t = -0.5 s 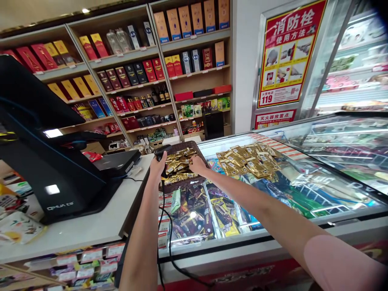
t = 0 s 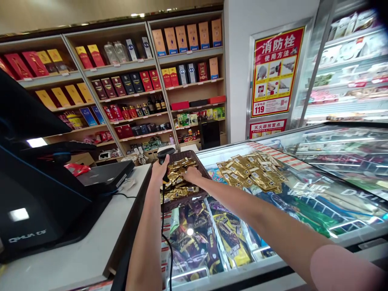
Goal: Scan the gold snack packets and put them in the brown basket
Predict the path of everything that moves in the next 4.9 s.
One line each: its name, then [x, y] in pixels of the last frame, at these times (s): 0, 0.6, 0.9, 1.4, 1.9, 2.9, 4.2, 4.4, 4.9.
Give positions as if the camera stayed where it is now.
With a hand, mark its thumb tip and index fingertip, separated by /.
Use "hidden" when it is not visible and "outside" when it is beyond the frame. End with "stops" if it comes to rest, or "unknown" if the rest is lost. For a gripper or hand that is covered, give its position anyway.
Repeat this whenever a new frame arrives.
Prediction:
black handheld barcode scanner: [164, 154] [169, 161] [173, 159] [180, 159] [191, 161] [176, 162] [182, 164] [185, 163] [196, 166]
gold snack packet: hidden [185, 169] [195, 170] [216, 162] [220, 164] hidden hidden hidden hidden
gold snack packet: hidden hidden hidden hidden hidden hidden [209, 165] [218, 151] [222, 168]
left hand: [171, 155]/[168, 163] [176, 159]/[173, 167] [180, 159]/[176, 166] [185, 161]/[180, 168] [195, 167]/[188, 174] [184, 166]/[175, 171] [188, 169]/[180, 174] [190, 169]/[182, 174] [200, 173]/[194, 177]
right hand: [181, 174]/[187, 174] [191, 173]/[190, 176] [200, 167]/[204, 166] [215, 150]/[216, 152] [216, 153]/[217, 157] [199, 173]/[200, 172] [213, 162]/[216, 157] [220, 145]/[219, 146] [216, 156]/[217, 160]

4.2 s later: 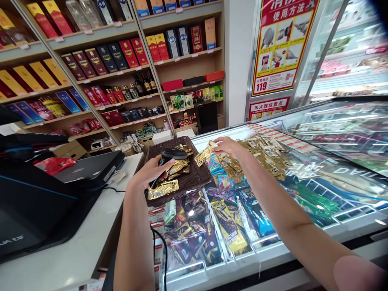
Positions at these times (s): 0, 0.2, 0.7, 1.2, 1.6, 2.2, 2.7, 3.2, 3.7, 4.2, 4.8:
black handheld barcode scanner: [172, 155] [175, 155] [189, 157] [187, 156] [182, 157] [152, 154] [159, 153] [173, 151] [193, 150] [192, 150] [187, 149]
gold snack packet: [205, 154] [214, 137] [220, 156] [219, 156] [221, 157] [221, 158] [221, 158] hidden hidden hidden hidden
gold snack packet: hidden hidden hidden hidden hidden [175, 169] [183, 169] [212, 151] [219, 148] [218, 147] [229, 144]
left hand: [179, 162]/[169, 168] [181, 162]/[173, 167] [193, 166]/[186, 170] [193, 164]/[184, 169] [189, 165]/[181, 169] [162, 156]/[154, 164] [169, 156]/[161, 165] [181, 156]/[174, 162] [200, 159]/[192, 162] [199, 160]/[192, 163] [194, 157]/[186, 162]
right hand: [209, 150]/[213, 144] [217, 130]/[216, 131] [212, 143]/[214, 147] [213, 144]/[214, 148] [219, 146]/[221, 146] [178, 169]/[178, 164] [182, 169]/[185, 166] [214, 148]/[215, 150] [224, 145]/[223, 147] [223, 145]/[222, 147] [234, 146]/[233, 144]

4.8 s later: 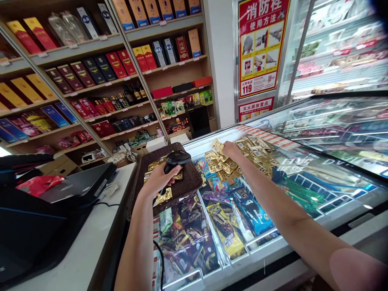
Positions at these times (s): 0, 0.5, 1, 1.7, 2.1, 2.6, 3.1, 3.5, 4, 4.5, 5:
black handheld barcode scanner: [176, 159] [133, 167] [135, 166] [171, 157] [186, 159] [185, 159] [138, 166] [139, 164] [142, 163] [153, 159] [168, 156]
gold snack packet: hidden [149, 186] [146, 191] [205, 149] [213, 147] [219, 148] hidden hidden hidden hidden hidden
gold snack packet: hidden hidden hidden hidden hidden hidden [157, 179] [150, 179] [161, 182] [188, 157] [202, 146]
left hand: [183, 166]/[176, 172] [144, 168]/[137, 177] [144, 169]/[138, 179] [178, 165]/[173, 170] [192, 168]/[185, 172] [190, 168]/[184, 172] [149, 169]/[141, 178] [149, 168]/[143, 176] [151, 167]/[145, 175] [159, 166]/[153, 174] [174, 164]/[168, 172]
right hand: [224, 150]/[223, 148] [197, 158]/[197, 155] [158, 187]/[154, 181] [209, 149]/[209, 149] [214, 147]/[213, 146] [220, 149]/[221, 148] [207, 154]/[209, 151] [166, 181]/[158, 178] [174, 186]/[166, 179] [187, 158]/[190, 155] [202, 144]/[202, 146]

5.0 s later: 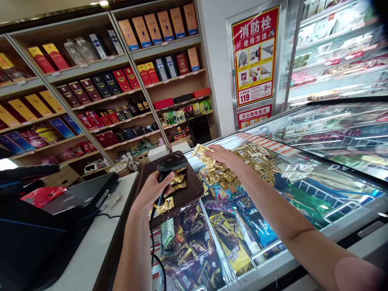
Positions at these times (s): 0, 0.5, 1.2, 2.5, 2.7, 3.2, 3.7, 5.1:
black handheld barcode scanner: [170, 164] [176, 166] [155, 170] [138, 177] [143, 175] [161, 170] [184, 170] [150, 172]
gold snack packet: [203, 154] [204, 154] [235, 148] hidden hidden hidden hidden hidden
gold snack packet: [163, 207] [163, 207] [163, 207] [157, 203] [172, 182] [205, 160] [207, 160] [244, 151]
left hand: [176, 172]/[170, 180] [182, 173]/[175, 181] [164, 175]/[156, 183] [148, 181]/[142, 189] [152, 179]/[146, 187] [168, 176]/[162, 184] [190, 176]/[184, 184] [158, 175]/[152, 184]
right hand: [203, 152]/[204, 153] [203, 153]/[204, 155] [236, 151]/[240, 150] [164, 207]/[166, 196] [175, 186]/[178, 179] [204, 155]/[206, 157] [206, 155]/[208, 157] [241, 148]/[246, 148]

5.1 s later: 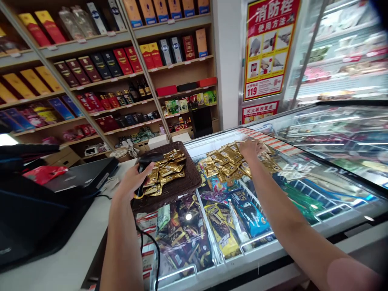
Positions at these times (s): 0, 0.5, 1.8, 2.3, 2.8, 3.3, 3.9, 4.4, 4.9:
black handheld barcode scanner: [149, 159] [132, 165] [141, 160] [149, 157] [173, 159] [175, 160] [176, 158] [174, 156] [166, 154]
gold snack packet: hidden [151, 179] [156, 177] [190, 161] [202, 156] [201, 155] [202, 155] [208, 151] [256, 141]
left hand: [157, 163]/[150, 171] [143, 165]/[138, 174] [149, 164]/[144, 172] [159, 161]/[152, 171] [179, 164]/[173, 170] [181, 167]/[176, 170] [183, 165]/[178, 169] [182, 163]/[175, 170] [175, 161]/[167, 168]
right hand: [241, 143]/[246, 144] [160, 181]/[164, 179] [163, 188]/[164, 178] [193, 164]/[194, 161] [201, 158]/[201, 154] [202, 158]/[203, 155] [201, 156]/[203, 154] [211, 153]/[210, 150] [258, 142]/[266, 140]

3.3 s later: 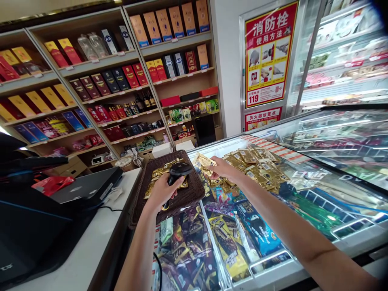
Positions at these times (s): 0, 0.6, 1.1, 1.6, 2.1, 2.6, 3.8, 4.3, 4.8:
black handheld barcode scanner: [178, 171] [179, 169] [177, 167] [169, 165] [162, 167] [146, 171] [174, 166] [184, 169] [187, 171]
gold snack packet: [205, 164] [206, 164] [212, 160] [261, 149] hidden hidden hidden hidden hidden
gold snack packet: hidden hidden hidden hidden hidden [172, 180] [210, 161] [214, 161] [222, 157]
left hand: [184, 178]/[179, 181] [186, 176]/[181, 179] [185, 174]/[178, 181] [178, 172]/[170, 179] [171, 173]/[163, 181] [155, 174]/[150, 182] [182, 174]/[174, 181] [191, 178]/[184, 182] [193, 181]/[187, 183]
right hand: [206, 168]/[206, 164] [205, 166]/[207, 163] [214, 162]/[214, 159] [263, 150]/[272, 147] [255, 153]/[259, 150] [181, 185]/[178, 183] [210, 161]/[212, 156] [216, 160]/[214, 160] [224, 157]/[223, 156]

